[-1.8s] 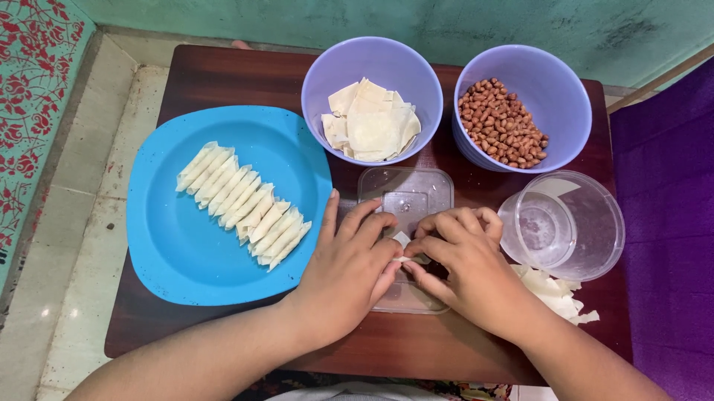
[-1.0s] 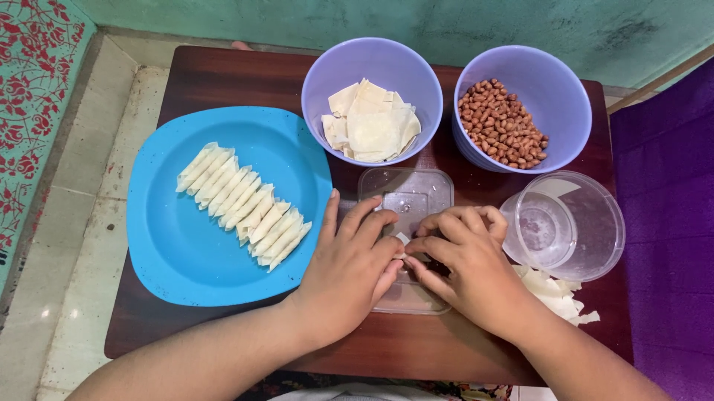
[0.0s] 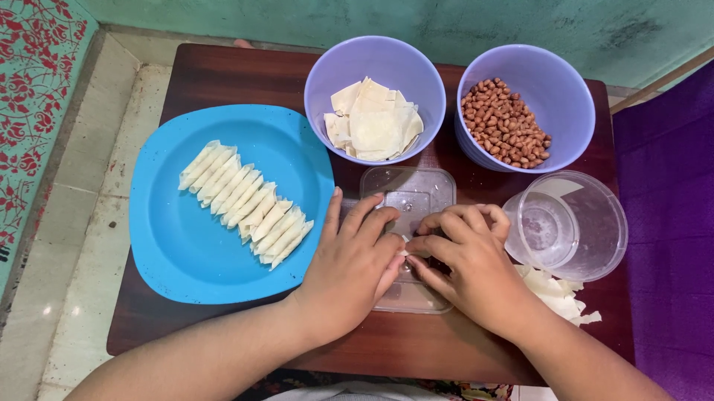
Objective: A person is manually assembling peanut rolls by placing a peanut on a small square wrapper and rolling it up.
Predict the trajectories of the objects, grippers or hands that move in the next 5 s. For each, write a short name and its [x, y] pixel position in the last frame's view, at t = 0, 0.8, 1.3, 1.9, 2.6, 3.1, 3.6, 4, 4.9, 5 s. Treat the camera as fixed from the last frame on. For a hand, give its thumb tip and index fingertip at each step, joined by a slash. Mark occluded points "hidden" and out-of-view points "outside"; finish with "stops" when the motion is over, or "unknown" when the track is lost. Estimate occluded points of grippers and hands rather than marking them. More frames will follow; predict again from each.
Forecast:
right hand: [414, 265]/[413, 252] [561, 213]/[553, 243] [563, 210]/[562, 225] [518, 251]/[476, 218] [435, 269]/[414, 248] [437, 268]/[404, 242] [437, 270]/[417, 250] [433, 266]/[413, 240] [597, 212]/[570, 173] [539, 218]/[503, 209]

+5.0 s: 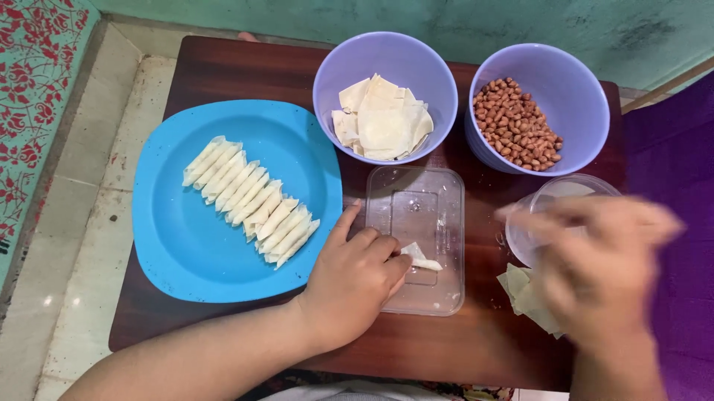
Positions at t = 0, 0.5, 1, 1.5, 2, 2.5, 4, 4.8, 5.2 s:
small square pastry wrapper: [419, 260] [419, 260] [420, 261] [415, 256] [413, 256] [415, 252] [405, 261] [422, 261] [415, 261]
left hand: [402, 269]/[405, 255] [401, 272]/[404, 255] [401, 272]/[404, 254] [402, 272]/[405, 256] [404, 256]/[403, 247] [403, 255]/[403, 242] [418, 272]/[414, 259] [418, 275]/[420, 259] [416, 271]/[425, 257]
right hand: [548, 227]/[513, 217] [442, 264]/[421, 250] [441, 265]/[419, 249] [419, 276]/[423, 260] [423, 271]/[420, 255] [420, 265]/[421, 251] [430, 272]/[418, 252] [431, 267]/[445, 246] [432, 268]/[434, 253]

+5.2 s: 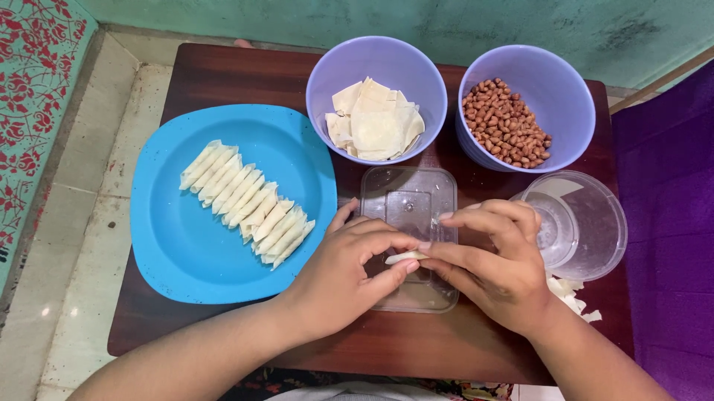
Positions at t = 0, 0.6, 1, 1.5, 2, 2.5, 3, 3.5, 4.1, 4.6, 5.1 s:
small square pastry wrapper: [408, 256] [403, 257] [405, 256] [414, 255] [418, 244] [414, 241] [414, 247] [413, 243] [405, 240] stops
left hand: [409, 267]/[418, 252] [408, 263]/[415, 257] [408, 268]/[414, 253] [412, 276]/[411, 253] [403, 251]/[406, 244] [401, 247]/[404, 240] [403, 248]/[409, 240] [406, 259]/[413, 245] [392, 276]/[399, 270] [386, 260]/[391, 245] [381, 267]/[398, 251]
right hand: [425, 263]/[427, 248] [422, 261]/[427, 251] [424, 263]/[422, 249] [424, 261]/[427, 239] [423, 256]/[420, 238] [414, 275]/[416, 232] [415, 292]/[415, 279] [429, 307]/[428, 291] [430, 278]/[426, 264] [414, 266]/[411, 250] [418, 266]/[412, 248]

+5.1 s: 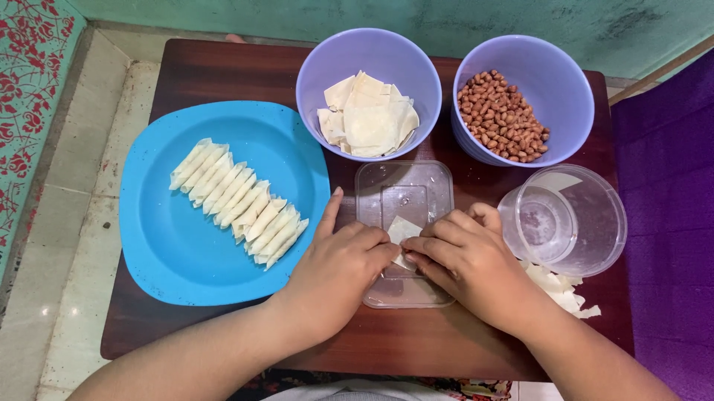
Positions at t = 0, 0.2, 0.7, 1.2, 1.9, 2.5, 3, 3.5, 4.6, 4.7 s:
left hand: [377, 266]/[394, 249] [375, 262]/[395, 245] [389, 274]/[412, 250] [383, 266]/[392, 243] [376, 263]/[398, 244] [387, 264]/[400, 240] [408, 267]/[404, 239] [402, 264]/[402, 233] [389, 247]/[391, 236] [396, 255]/[402, 224]
right hand: [414, 265]/[408, 247] [416, 265]/[410, 247] [420, 256]/[419, 241] [422, 255]/[419, 242] [420, 262]/[415, 248] [420, 268]/[412, 246] [422, 266]/[413, 247] [422, 271]/[412, 251] [423, 266]/[423, 253] [424, 265]/[422, 251]

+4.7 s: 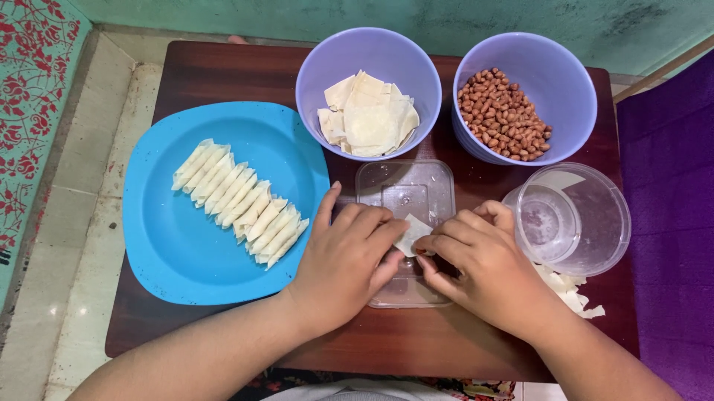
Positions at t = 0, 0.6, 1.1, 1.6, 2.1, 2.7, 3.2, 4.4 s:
left hand: [397, 254]/[403, 223] [412, 268]/[426, 217] [413, 261]/[430, 207] [411, 259]/[425, 199] [411, 264]/[416, 238] [409, 252]/[408, 239] stops

